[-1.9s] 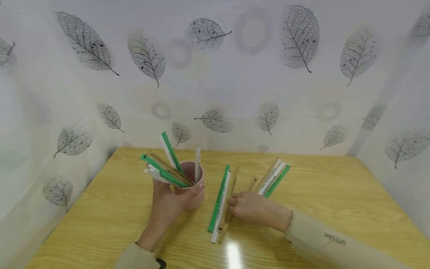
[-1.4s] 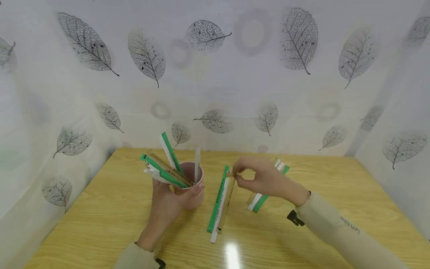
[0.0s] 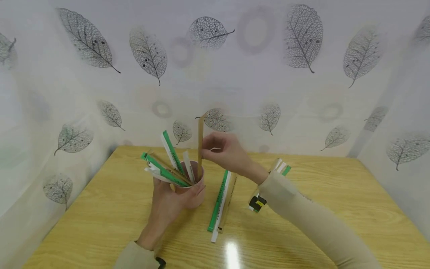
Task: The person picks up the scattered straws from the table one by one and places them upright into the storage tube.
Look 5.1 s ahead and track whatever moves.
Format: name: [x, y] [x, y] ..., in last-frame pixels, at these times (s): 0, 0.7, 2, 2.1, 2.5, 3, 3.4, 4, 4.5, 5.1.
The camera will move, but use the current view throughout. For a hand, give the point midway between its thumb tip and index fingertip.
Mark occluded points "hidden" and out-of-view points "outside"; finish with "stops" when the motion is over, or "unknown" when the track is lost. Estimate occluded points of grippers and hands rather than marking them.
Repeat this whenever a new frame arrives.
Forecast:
brown paper-wrapped straw: [200, 149] [194, 168] hidden hidden hidden hidden hidden hidden hidden hidden
white paper-wrapped straw: [275, 167] [275, 167] [268, 183] [268, 183] [269, 184] [264, 175] [256, 163] [231, 143] [203, 146] [192, 173]
right hand: [200, 151] [196, 174] [265, 192] [265, 192] [266, 190] [260, 178] [253, 160] [231, 134] [205, 144] [192, 178]

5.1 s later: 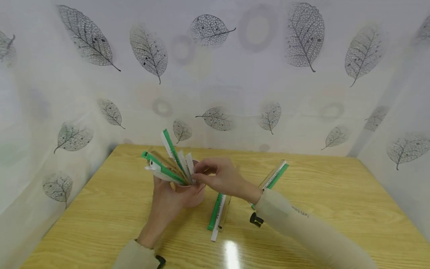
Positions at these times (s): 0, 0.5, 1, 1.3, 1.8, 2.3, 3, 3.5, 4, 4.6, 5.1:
white paper-wrapped straw: [192, 172] [195, 170] [183, 170] [183, 170] [183, 170] [183, 170] [183, 170] [183, 170] [183, 170] [183, 170] hidden
brown paper-wrapped straw: [228, 203] [228, 203] [228, 203] [231, 197] [235, 206] [235, 207] [236, 169] [239, 143] [226, 123] [200, 152] [195, 171]
right hand: [193, 177] [195, 176] [219, 184] [229, 205] [236, 217] [231, 215] [237, 172] [240, 141] [226, 118] [199, 152] [195, 178]

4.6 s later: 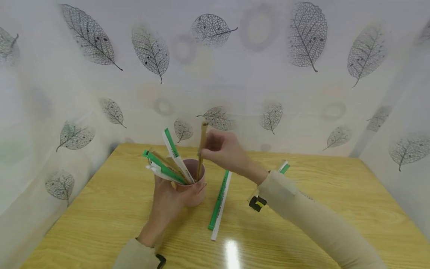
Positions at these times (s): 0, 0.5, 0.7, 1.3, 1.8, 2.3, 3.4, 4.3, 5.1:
brown paper-wrapped straw: [202, 152] [196, 170] [196, 171] [191, 170] [191, 170] [191, 170] [191, 170] [191, 170] hidden
white paper-wrapped straw: [222, 203] [222, 203] [222, 203] [223, 204] [225, 207] [234, 207] [237, 151] [212, 146] [196, 163]
green paper-wrapped straw: [220, 197] [220, 197] [220, 197] [220, 197] [223, 192] [230, 193] [229, 197] stops
right hand: [200, 151] [196, 178] [198, 177] [219, 207] [219, 219] [226, 220] [239, 146] [214, 142] [198, 169]

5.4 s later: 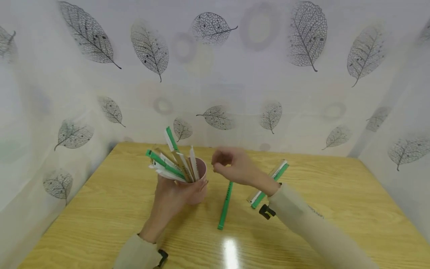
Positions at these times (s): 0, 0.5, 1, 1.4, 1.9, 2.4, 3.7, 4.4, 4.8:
green paper-wrapped straw: [228, 197] [228, 196] [230, 197] [230, 195] [232, 155] [232, 131] [200, 165] stops
brown paper-wrapped straw: [273, 170] [273, 170] [273, 170] [273, 170] [273, 170] [273, 170] [273, 170] [273, 170] [265, 181]
right hand: [214, 167] [229, 196] [226, 212] [225, 208] [231, 159] [236, 121] [201, 167] [227, 177] [257, 194]

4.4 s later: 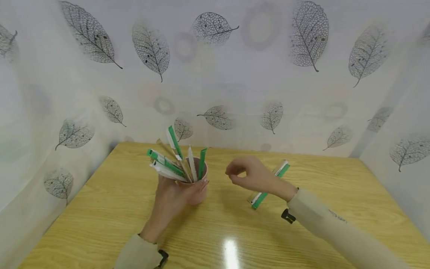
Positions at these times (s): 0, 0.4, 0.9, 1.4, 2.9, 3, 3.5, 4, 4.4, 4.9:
brown paper-wrapped straw: [254, 195] [266, 182] [266, 182] [265, 182] [257, 150] [252, 147] [213, 149] [198, 164] [200, 164] [199, 159]
green paper-wrapped straw: [263, 197] [263, 197] [271, 185] [270, 185] [279, 183] stops
white paper-wrapped straw: [259, 196] [259, 196] [271, 181] [268, 181] [272, 176] stops
right hand: [228, 177] [258, 194] [261, 196] [258, 195] [264, 143] [259, 137] [215, 142] [196, 167] [198, 167] [201, 166]

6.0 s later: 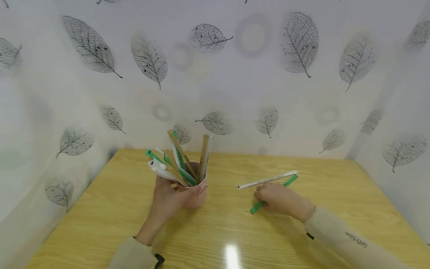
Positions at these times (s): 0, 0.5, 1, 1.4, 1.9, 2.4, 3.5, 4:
green paper-wrapped straw: [275, 194] [253, 178] [238, 139] [212, 149] [201, 162] [195, 171] stops
right hand: [263, 205] [250, 183] [244, 132] [215, 138] [200, 162] [195, 176] [251, 178] [259, 186]

